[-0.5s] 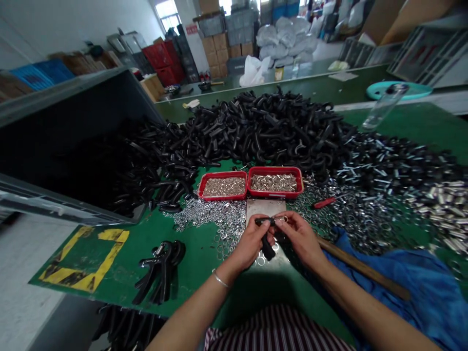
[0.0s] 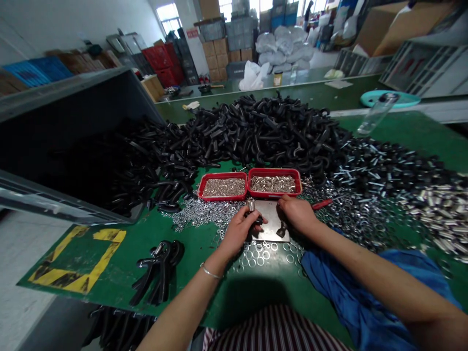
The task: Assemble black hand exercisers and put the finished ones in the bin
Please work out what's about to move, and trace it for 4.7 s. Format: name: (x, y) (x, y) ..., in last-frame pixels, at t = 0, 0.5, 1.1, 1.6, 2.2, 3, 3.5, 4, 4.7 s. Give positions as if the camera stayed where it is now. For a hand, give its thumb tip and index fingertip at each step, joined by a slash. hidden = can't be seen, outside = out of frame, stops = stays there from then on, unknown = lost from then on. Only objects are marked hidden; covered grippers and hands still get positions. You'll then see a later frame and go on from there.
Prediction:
black hand exerciser (straight handle body): (255, 224) (260, 218) (265, 235) (266, 223) (264, 223) (265, 220) (264, 226) (267, 226) (270, 224)
silver spring and sleeve assembly: (252, 206) (253, 209) (262, 215) (258, 212) (256, 215) (253, 203) (251, 204) (258, 205) (270, 211)
adjusting screw with black knob: hidden hidden hidden hidden hidden hidden (373, 189) (277, 221) hidden
left hand: (260, 213)/(259, 216) (259, 209)/(260, 211) (267, 211)/(268, 213) (265, 211)/(267, 216) (264, 211)/(267, 213) (263, 202)/(266, 208) (261, 202)/(262, 208) (266, 205)/(270, 212) (273, 212)/(270, 217)
right hand: (284, 205)/(281, 207) (269, 215)/(265, 217) (271, 226)/(275, 227) (270, 228)/(274, 225) (269, 226)/(270, 226) (371, 205)/(364, 201) (363, 194)/(364, 191) (283, 224)/(279, 219) (277, 214)/(276, 233)

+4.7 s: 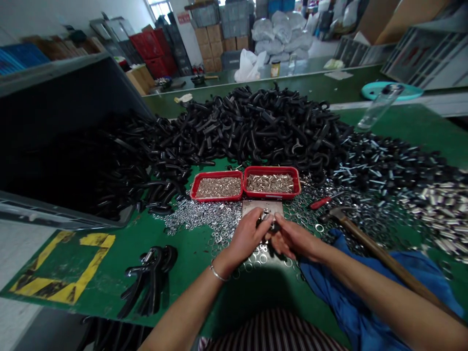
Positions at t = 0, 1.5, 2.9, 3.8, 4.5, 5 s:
black hand exerciser (straight handle body): (268, 229) (265, 220) (265, 220) (266, 221) (264, 220) (259, 220)
wooden-handled claw hammer: (380, 253) (371, 243) (328, 220) (327, 238) (323, 223) (317, 231)
left hand: (271, 217)/(268, 222) (269, 186)/(268, 186) unknown
right hand: (276, 219)/(274, 239) (349, 238)/(342, 235) (320, 215)/(301, 209) (311, 219)/(299, 211) (310, 228)/(301, 208) (298, 221)/(292, 214)

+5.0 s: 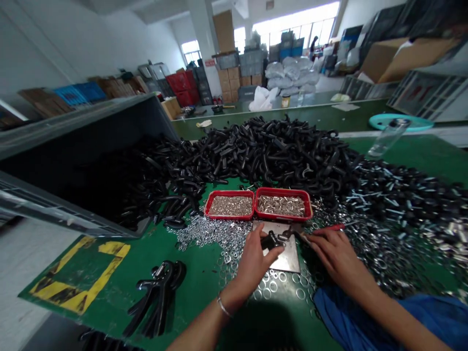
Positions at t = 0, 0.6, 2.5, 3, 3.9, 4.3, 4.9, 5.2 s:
black hand exerciser (straight handle body): (269, 241) (285, 255) (282, 262) (277, 267) (269, 253) stops
wooden-handled claw hammer: (329, 257) (338, 266) stops
silver spring and sleeve assembly: (282, 238) (288, 228) (284, 237) (279, 245) (281, 241) stops
left hand: (280, 248)/(265, 222) (256, 211)/(258, 200) (274, 236)/(276, 241) (270, 245)/(272, 245) (278, 233)/(264, 225) (270, 201)/(269, 202) (270, 199)/(271, 199) (258, 221)/(258, 219)
right hand: (309, 245)/(302, 237) (288, 230)/(280, 231) (286, 238)/(287, 246) (281, 248)/(282, 254) (290, 210)/(289, 212) (282, 207)/(282, 207) (288, 201)/(286, 197) (294, 231)/(295, 234)

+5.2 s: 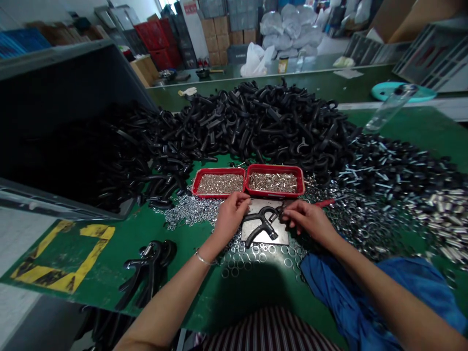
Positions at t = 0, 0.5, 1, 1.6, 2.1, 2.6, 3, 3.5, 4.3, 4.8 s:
black hooked exerciser handle: (260, 214) (264, 213) (267, 211) (263, 214) (263, 214) (274, 227) (274, 228) stops
wooden-handled claw hammer: (325, 239) (324, 238) (323, 236) (326, 238) (324, 250) (315, 239) stops
red-handled screwdriver: (326, 202) (326, 202) (326, 202) (326, 202) (326, 202) (320, 204) (324, 195) (284, 203) (274, 207) (285, 203)
silver spring and sleeve assembly: (272, 217) (272, 219) (273, 218) (272, 221) (272, 218) (256, 216) (261, 212) stops
left hand: (249, 199)/(250, 198) (263, 216)/(261, 216) (265, 218)/(265, 219) (264, 233)/(266, 215) (264, 229)/(260, 202) (266, 234)/(256, 216) (264, 227)/(261, 213) stops
right hand: (286, 209)/(287, 211) (277, 211)/(279, 214) (298, 219)/(304, 217) (308, 234)/(307, 232) (312, 239)/(310, 239) (326, 206)/(319, 204) (316, 194)/(316, 197) (278, 202)/(281, 202) (262, 213)/(269, 208) (278, 203)/(281, 204)

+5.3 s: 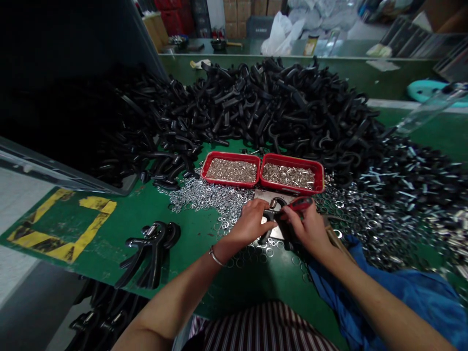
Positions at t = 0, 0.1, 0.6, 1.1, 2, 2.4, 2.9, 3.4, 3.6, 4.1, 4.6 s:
wooden-handled claw hammer: (338, 242) (338, 242) (338, 242) (338, 242) (338, 242) (338, 242) (338, 242) (338, 242) (364, 259) (369, 247) (324, 236)
red-handled screwdriver: (298, 206) (291, 204) (361, 204) (353, 205) (346, 206) stops
left hand: (275, 224)/(272, 209) (276, 224)/(273, 209) (275, 223)/(273, 209) (234, 171)/(235, 172) (228, 166)/(229, 167) (229, 165)/(229, 166) (272, 211)/(269, 213) (275, 216)/(275, 214) (275, 219)/(278, 214) (232, 170)/(231, 171) (243, 174)/(245, 175)
right hand: (286, 209)/(294, 206) (282, 209)/(289, 206) (335, 209)/(332, 203) (313, 194)/(309, 194) (245, 163)/(244, 165) (284, 211)/(285, 213) (278, 217)/(278, 217) (292, 219)/(283, 210) (328, 235)/(326, 228) (343, 241)/(346, 239) (304, 223)/(309, 239)

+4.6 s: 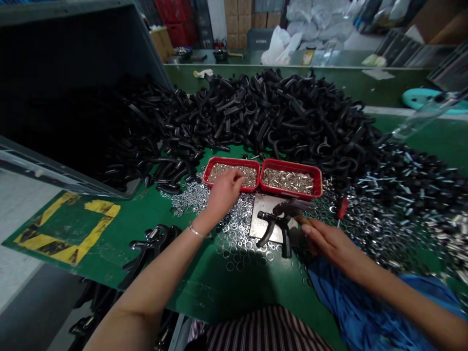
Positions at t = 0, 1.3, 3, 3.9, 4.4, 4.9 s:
black hand exerciser (straight handle body): (268, 225) (273, 228) (123, 263) (168, 249) stops
black hooked exerciser handle: (285, 232) (291, 231) (151, 261) (175, 251) stops
wooden-handled claw hammer: (322, 239) (353, 240) (319, 242) (350, 273) stops
small metal washer: hidden hidden hidden hidden (261, 229) (273, 231)
left hand: (243, 178)/(245, 180) (284, 208)/(281, 204) (140, 257)/(131, 250) (215, 223)/(217, 214) (261, 229)/(256, 224) (278, 230)/(273, 227)
right hand: (303, 227)/(308, 242) (332, 225)/(330, 239) (313, 246)/(308, 224) (458, 251)/(442, 243) (424, 234)/(414, 229) (415, 225)/(420, 225)

